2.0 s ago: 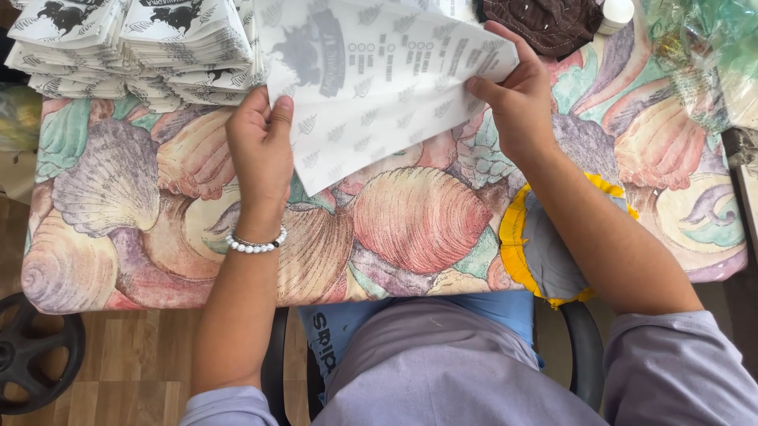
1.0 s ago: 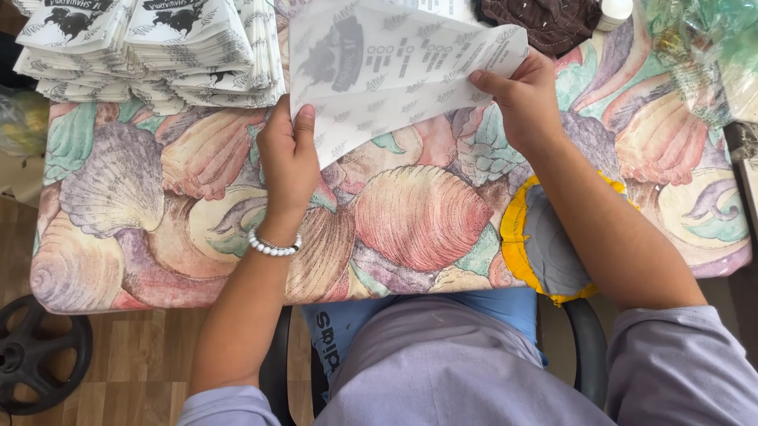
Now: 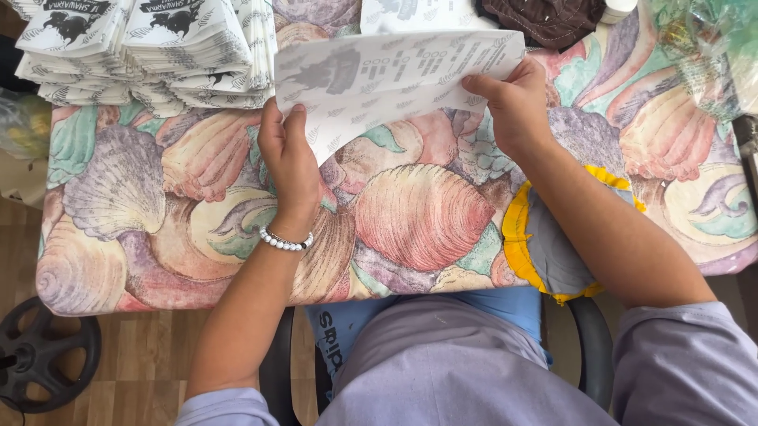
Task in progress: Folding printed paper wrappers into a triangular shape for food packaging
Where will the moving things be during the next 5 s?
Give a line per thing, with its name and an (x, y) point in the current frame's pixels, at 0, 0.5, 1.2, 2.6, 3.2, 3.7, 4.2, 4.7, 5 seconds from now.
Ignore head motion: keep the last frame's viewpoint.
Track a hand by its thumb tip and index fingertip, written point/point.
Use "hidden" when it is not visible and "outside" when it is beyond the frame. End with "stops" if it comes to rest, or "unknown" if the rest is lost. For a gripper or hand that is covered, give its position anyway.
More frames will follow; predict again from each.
white printed paper wrapper: (381, 80) (385, 63) (372, 63) (391, 213) stops
left hand: (300, 107)/(302, 86) (304, 103)/(309, 90) (303, 111)/(309, 92) (311, 165)/(319, 161) (305, 164)/(316, 162) stops
right hand: (461, 81)/(465, 56) (474, 25)/outside (401, 4)/(402, 9) (371, 151)/(371, 150) (371, 151)/(367, 150) (370, 148)/(362, 148) (368, 149)/(360, 147) (367, 147)/(361, 146) (373, 150)/(364, 151)

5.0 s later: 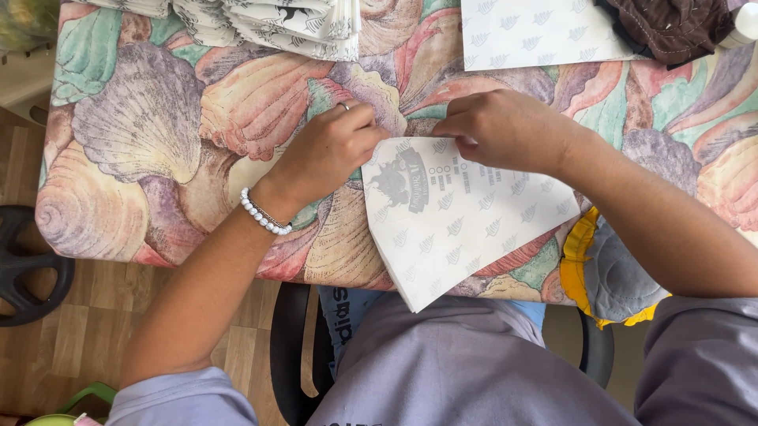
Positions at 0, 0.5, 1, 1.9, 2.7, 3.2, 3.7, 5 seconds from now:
white printed paper wrapper: (455, 211) (455, 210) (465, 211) (462, 209) (468, 208) (468, 208) (470, 207) (456, 213)
left hand: (377, 139)/(381, 139) (380, 141)/(384, 146) (362, 137)/(364, 142) (391, 178)/(415, 138) (394, 183)/(429, 142) (402, 179)/(441, 141) (396, 175)/(432, 139) (428, 185)/(432, 145)
right hand: (456, 139)/(443, 137) (451, 152)/(438, 149) (452, 145)/(414, 142) (531, 137)/(502, 131) (536, 157)/(497, 147) (530, 154)/(505, 147) (574, 143)/(569, 150) (501, 157)/(494, 156)

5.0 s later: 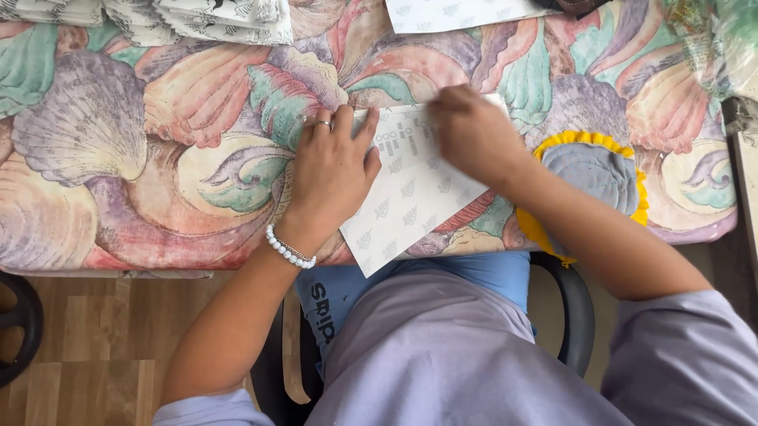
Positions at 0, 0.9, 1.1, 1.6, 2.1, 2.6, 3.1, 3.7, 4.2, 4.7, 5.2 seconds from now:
white printed paper wrapper: (409, 180) (428, 156) (475, 55) (449, 58) (440, 130) (393, 132) (426, 138) (426, 154) stops
left hand: (375, 153)/(373, 115) (423, 120)/(418, 110) (412, 88)/(399, 77) (389, 162)/(378, 88) (313, 81)/(326, 54) (310, 119)/(314, 115) (335, 180)/(339, 171) (340, 202)/(342, 196) (342, 204)/(347, 197) stops
right hand: (441, 119)/(437, 121) (527, 79)/(573, 13) (527, 102)/(585, 5) (509, 88)/outside (437, 92)/(414, 93) (381, 122)/(368, 96) (397, 210)/(384, 201) (377, 195)/(375, 197) (383, 192)/(385, 192) (409, 182)/(409, 188) (460, 173)/(449, 176)

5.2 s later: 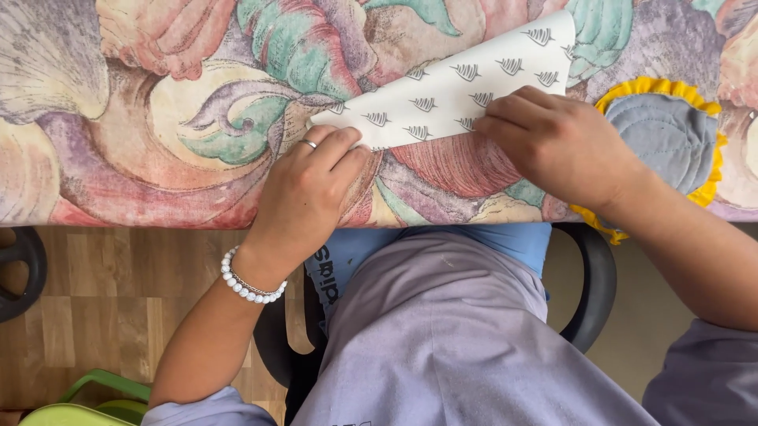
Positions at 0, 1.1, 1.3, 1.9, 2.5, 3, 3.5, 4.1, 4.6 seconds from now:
white printed paper wrapper: (456, 95) (454, 87) (450, 90) (456, 84) (452, 90) (452, 87) (453, 87) (437, 91) (447, 83)
left hand: (355, 158)/(362, 153) (358, 153)/(361, 158) (351, 150)/(362, 156) (359, 149)/(375, 140) (359, 149)/(366, 152) (362, 149)/(368, 146) (359, 147)/(366, 149) (368, 144)/(372, 138) (350, 162)/(415, 123)
right hand: (499, 124)/(484, 127) (466, 126)/(451, 126) (489, 119)/(470, 125) (443, 129)/(431, 132) (485, 119)/(474, 122) (451, 128)/(448, 128) (498, 118)/(486, 122) (431, 79)/(416, 66) (475, 119)/(478, 111)

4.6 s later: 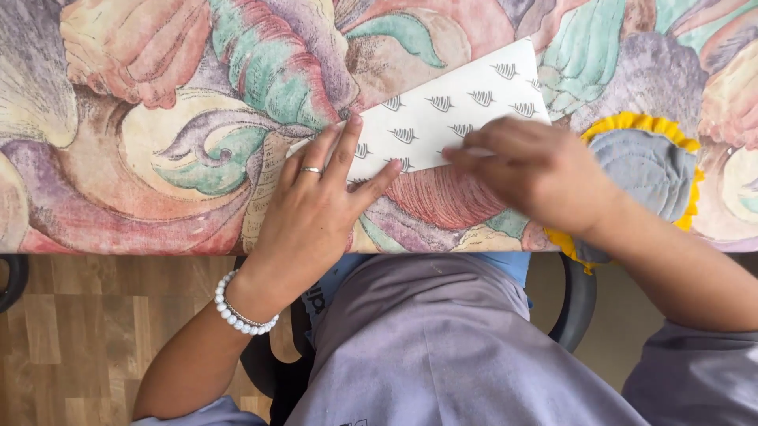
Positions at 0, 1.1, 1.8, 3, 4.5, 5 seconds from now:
white printed paper wrapper: (432, 121) (418, 132) (436, 122) (469, 110) (532, 61) (532, 61)
left hand: (334, 195)/(400, 160) (342, 183)/(348, 182) (345, 175)/(359, 163) (362, 167)/(425, 122) outside outside
right hand: (461, 157)/(464, 149) (474, 161)/(463, 158) (499, 159)/(484, 155) outside outside outside

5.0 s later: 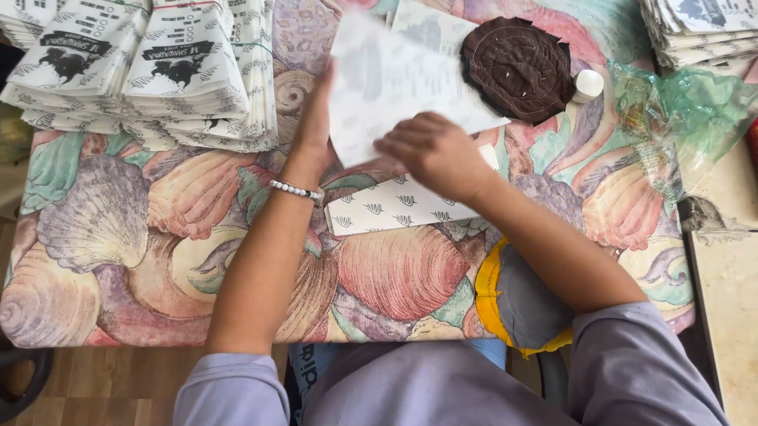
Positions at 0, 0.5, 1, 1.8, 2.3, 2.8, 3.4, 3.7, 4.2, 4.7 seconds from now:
white printed paper wrapper: (397, 89) (389, 173) (392, 242) (375, 271) (386, 277) (374, 275) (370, 276) (375, 284) (364, 304) (376, 283)
left hand: (334, 67)/(361, 67) (316, 170)/(321, 150) (337, 265)/(327, 259) (300, 294)/(301, 286) (316, 314)/(305, 290) (281, 301)/(285, 291) (293, 299)/(302, 281) (292, 307)/(290, 290) (274, 303)/(281, 299) (284, 292)/(287, 278)
right hand: (388, 149)/(376, 146) (460, 164)/(519, 68) (479, 240)/(522, 189) (466, 269)/(504, 226) (450, 275)/(483, 232) (447, 275)/(476, 233) (442, 281)/(466, 239) (447, 278)/(467, 241) (442, 282)/(462, 245) (433, 277)/(453, 255)

